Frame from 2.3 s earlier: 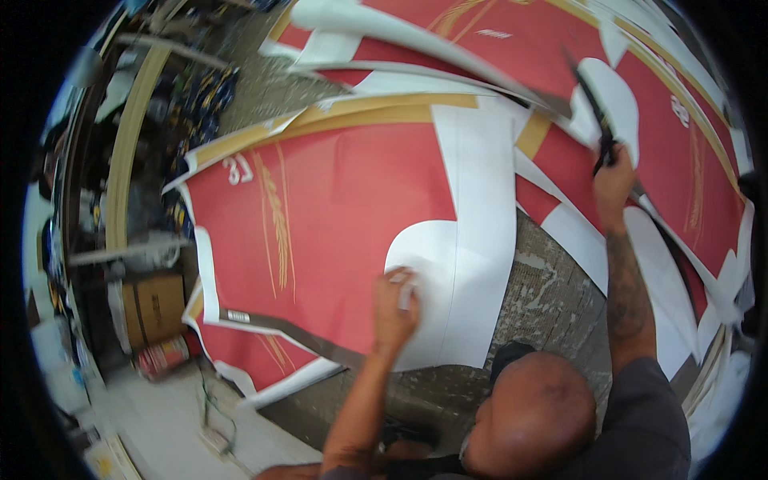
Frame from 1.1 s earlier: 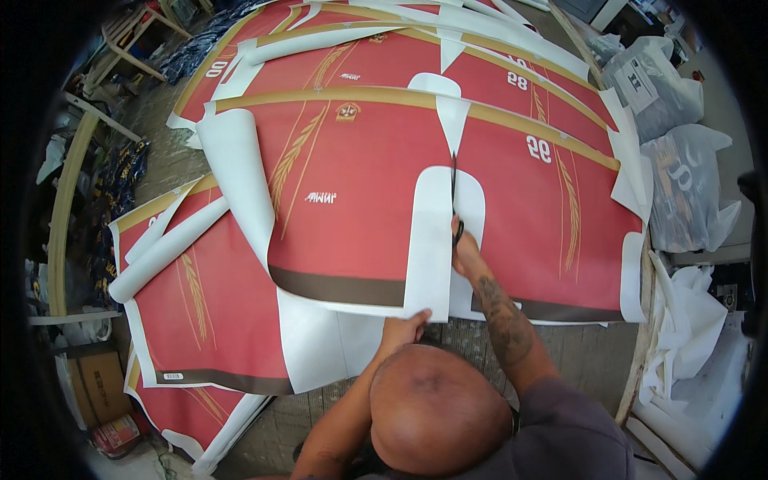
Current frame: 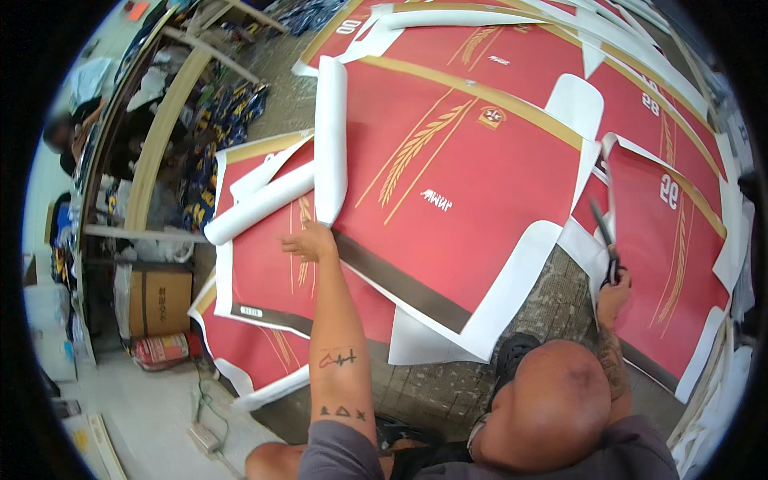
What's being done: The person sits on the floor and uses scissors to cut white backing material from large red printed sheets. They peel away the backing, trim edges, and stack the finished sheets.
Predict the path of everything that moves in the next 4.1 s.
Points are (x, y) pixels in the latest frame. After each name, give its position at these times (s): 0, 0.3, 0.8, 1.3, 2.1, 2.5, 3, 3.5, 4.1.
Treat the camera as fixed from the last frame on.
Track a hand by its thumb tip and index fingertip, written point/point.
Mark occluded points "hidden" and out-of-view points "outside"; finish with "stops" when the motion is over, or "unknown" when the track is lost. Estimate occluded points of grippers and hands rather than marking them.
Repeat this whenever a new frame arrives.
black scissors: (607, 246) (515, 158) (553, 235) (607, 283) hidden hidden hidden hidden hidden
red printed panel numbered 56: (660, 264) (564, 185) (439, 179) (424, 165) (341, 247) (360, 214) (358, 212) (316, 202) (347, 217)
red printed panel with crest and logo: (438, 192) (397, 182) hidden hidden hidden hidden hidden hidden hidden
left hand: (316, 215)/(289, 220) (488, 282)/(455, 252) (325, 182)/(314, 175) (337, 169)/(331, 177) (306, 325)/(299, 340) (312, 301)/(316, 315) (350, 298)/(354, 303) (312, 260)/(316, 261) (311, 297)/(322, 310)
right hand: (609, 283)/(615, 272) (501, 203)/(498, 189) (547, 280)/(550, 272) (575, 347)/(581, 344) (533, 232)/(525, 238) (520, 226)/(520, 218) (516, 238)/(530, 211) (382, 265)/(365, 258) (430, 317)/(423, 313)

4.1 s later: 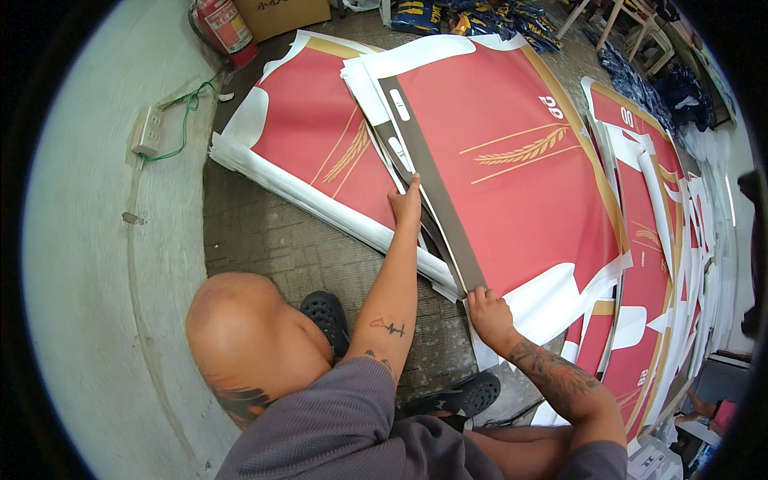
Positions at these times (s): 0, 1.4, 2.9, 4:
red printed panel numbered 56: (510, 186) (553, 178) (428, 133) (422, 125)
left hand: (416, 177)/(393, 189) (496, 144)/(487, 144) (350, 218)/(369, 188) (409, 229)/(424, 221)
right hand: (477, 310)/(477, 301) (549, 335)/(566, 319) (522, 251)/(513, 251) (501, 237)/(501, 240)

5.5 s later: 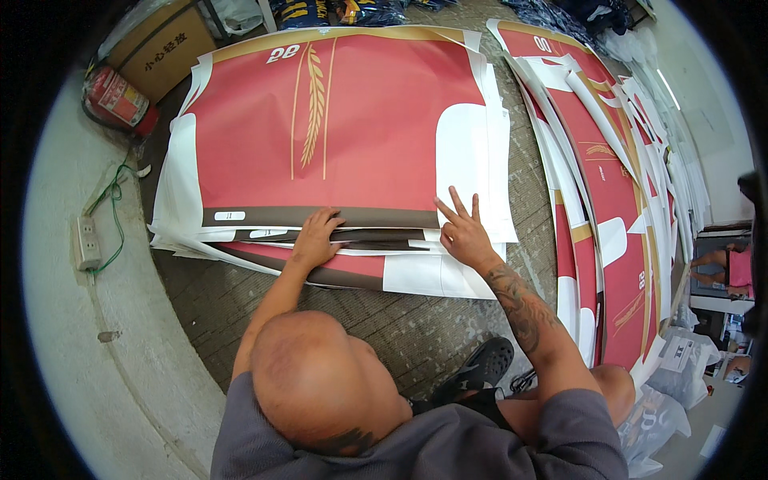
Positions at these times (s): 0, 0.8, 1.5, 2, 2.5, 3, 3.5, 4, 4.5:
black scissors: (524, 380) (524, 380) (524, 380) (524, 380) (524, 380) (592, 277) (600, 268) (499, 373) (508, 343)
red printed panel numbered 56: (342, 132) (335, 130) (334, 144) (349, 158) (399, 164) (412, 167) stops
wide red printed sheet numbered 58: (612, 240) (612, 240) (612, 240) (612, 240) (612, 240) (611, 240) (599, 237) (557, 259) (567, 286)
left hand: (341, 242)/(342, 221) (335, 225)/(337, 211) (263, 238)/(268, 231) (285, 277)/(281, 249) (485, 168)/(492, 157) (493, 290)/(515, 243) (502, 292)/(522, 246) (533, 275)/(522, 276) (532, 326)/(525, 324)
right hand: (445, 231)/(452, 237) (454, 220)/(449, 213) (432, 252)/(420, 237) (563, 280)/(560, 280) (481, 408)/(483, 409) (592, 293)/(599, 288) (590, 272)/(592, 275) (483, 403)/(474, 399) (501, 379)/(485, 374)

